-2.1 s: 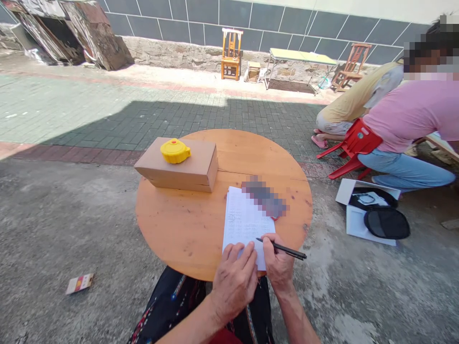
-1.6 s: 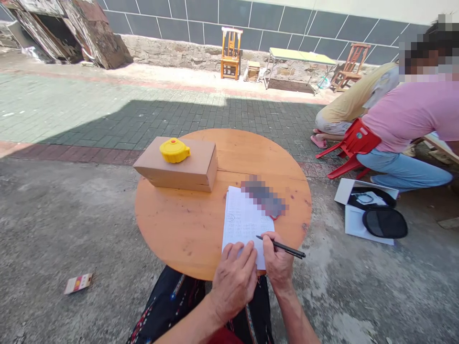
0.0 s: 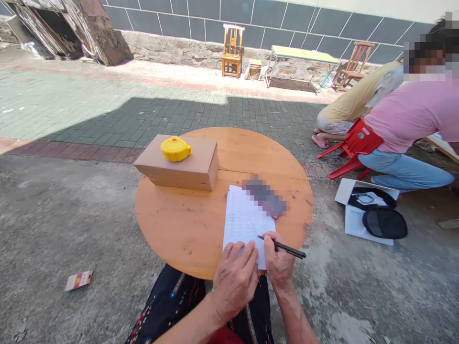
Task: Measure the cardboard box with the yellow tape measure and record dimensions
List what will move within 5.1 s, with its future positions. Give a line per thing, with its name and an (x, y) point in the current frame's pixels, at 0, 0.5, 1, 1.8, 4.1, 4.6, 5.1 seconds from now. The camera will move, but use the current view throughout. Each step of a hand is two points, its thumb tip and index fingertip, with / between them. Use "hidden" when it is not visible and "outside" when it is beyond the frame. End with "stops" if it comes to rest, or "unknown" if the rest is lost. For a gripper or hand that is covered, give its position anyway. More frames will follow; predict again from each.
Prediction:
black pen: (283, 247) (286, 248) (284, 247) (295, 248) (266, 233) stops
left hand: (254, 264)/(259, 252) (255, 264)/(260, 252) (255, 265)/(260, 252) (255, 265)/(260, 253) (263, 271)/(258, 262) (262, 269)/(259, 261) (204, 255)/(213, 243)
right hand: (269, 236)/(263, 240) (272, 237)/(265, 239) (270, 236)/(264, 239) (282, 233)/(278, 229) unknown

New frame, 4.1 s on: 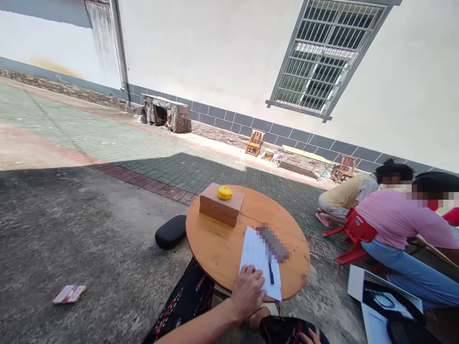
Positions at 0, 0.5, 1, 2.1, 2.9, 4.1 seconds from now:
brown cardboard box: (222, 204) (222, 204) (222, 204) (219, 222) stops
yellow tape measure: (224, 193) (224, 193) (224, 193) (255, 224) (273, 256) (263, 219)
left hand: (267, 295)/(264, 288) (266, 293)/(264, 287) (232, 260)/(239, 253) (198, 230)/(196, 221) (192, 247)/(185, 233) (199, 192)/(198, 195)

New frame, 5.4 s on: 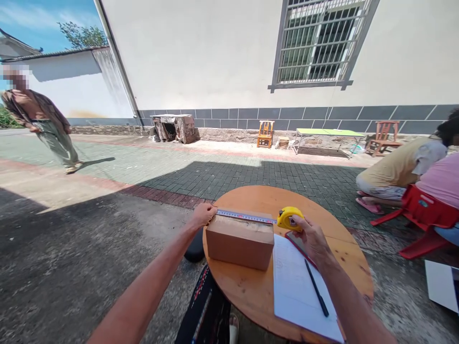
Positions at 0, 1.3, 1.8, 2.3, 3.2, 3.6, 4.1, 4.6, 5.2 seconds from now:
brown cardboard box: (240, 241) (240, 241) (240, 241) (240, 241) (240, 241) (240, 241) (241, 234) (240, 227) (247, 222)
yellow tape measure: (290, 219) hidden (267, 279) (235, 281) (219, 273) (221, 273) (246, 294) (235, 283) (239, 235)
left hand: (219, 212)/(216, 211) (218, 202)/(215, 201) (237, 202)/(236, 201) (246, 209)/(244, 206) (246, 210)/(243, 211) (236, 205)/(238, 205) (218, 228)/(224, 221) (225, 208)/(229, 206) (233, 198)/(232, 196)

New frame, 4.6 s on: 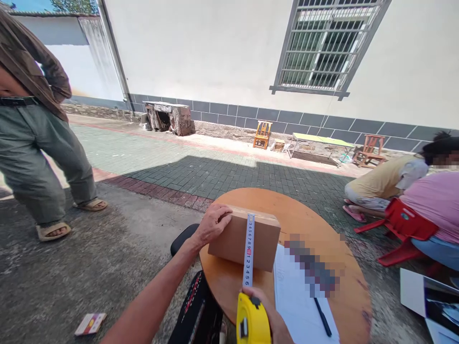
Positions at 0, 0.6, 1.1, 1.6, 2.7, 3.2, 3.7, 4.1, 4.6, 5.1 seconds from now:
brown cardboard box: (244, 238) (248, 229) (248, 231) (246, 231) (249, 235) (249, 235) (249, 235) (233, 227) stops
yellow tape measure: (252, 321) (253, 257) (261, 262) (266, 262) outside (266, 273) (248, 223) stops
black pen: (322, 315) (322, 315) (322, 315) (322, 315) (322, 315) (322, 315) (322, 315) (322, 315) (315, 297) outside
left hand: (229, 216)/(233, 213) (236, 203)/(234, 201) (225, 227)/(221, 215) (225, 225)/(222, 213) (230, 264)/(233, 266) (223, 318)/(230, 318) outside outside outside outside
right hand: (250, 324)/(243, 290) (258, 263)/(248, 246) (271, 262)/(255, 245) (278, 261)/(259, 245) outside/(252, 318) (265, 289)/(262, 252) (278, 235)/(280, 224) (261, 254)/(263, 242) (323, 302)/(322, 304) outside/(393, 335)

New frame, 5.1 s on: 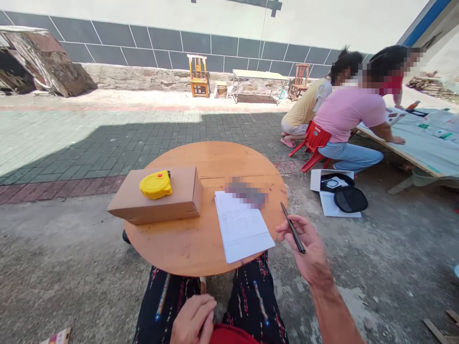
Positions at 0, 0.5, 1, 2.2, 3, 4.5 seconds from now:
black pen: (293, 228) (292, 229) (277, 223) stops
left hand: (206, 312)/(216, 306) (256, 254)/(262, 245) (257, 253)/(261, 240) stops
right hand: (287, 231)/(289, 219) (282, 222)/(278, 224) (265, 219)/(259, 223) stops

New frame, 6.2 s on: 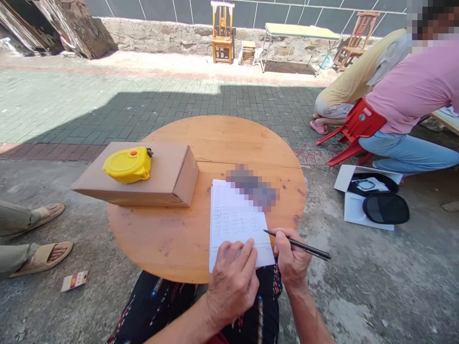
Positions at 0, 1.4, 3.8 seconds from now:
black pen: (298, 245) (295, 242) (254, 204)
left hand: (253, 268)/(259, 252) (253, 268)/(260, 253) (179, 319)/(182, 305)
right hand: (279, 232)/(271, 234) (282, 232)/(278, 225) (223, 308)/(223, 295)

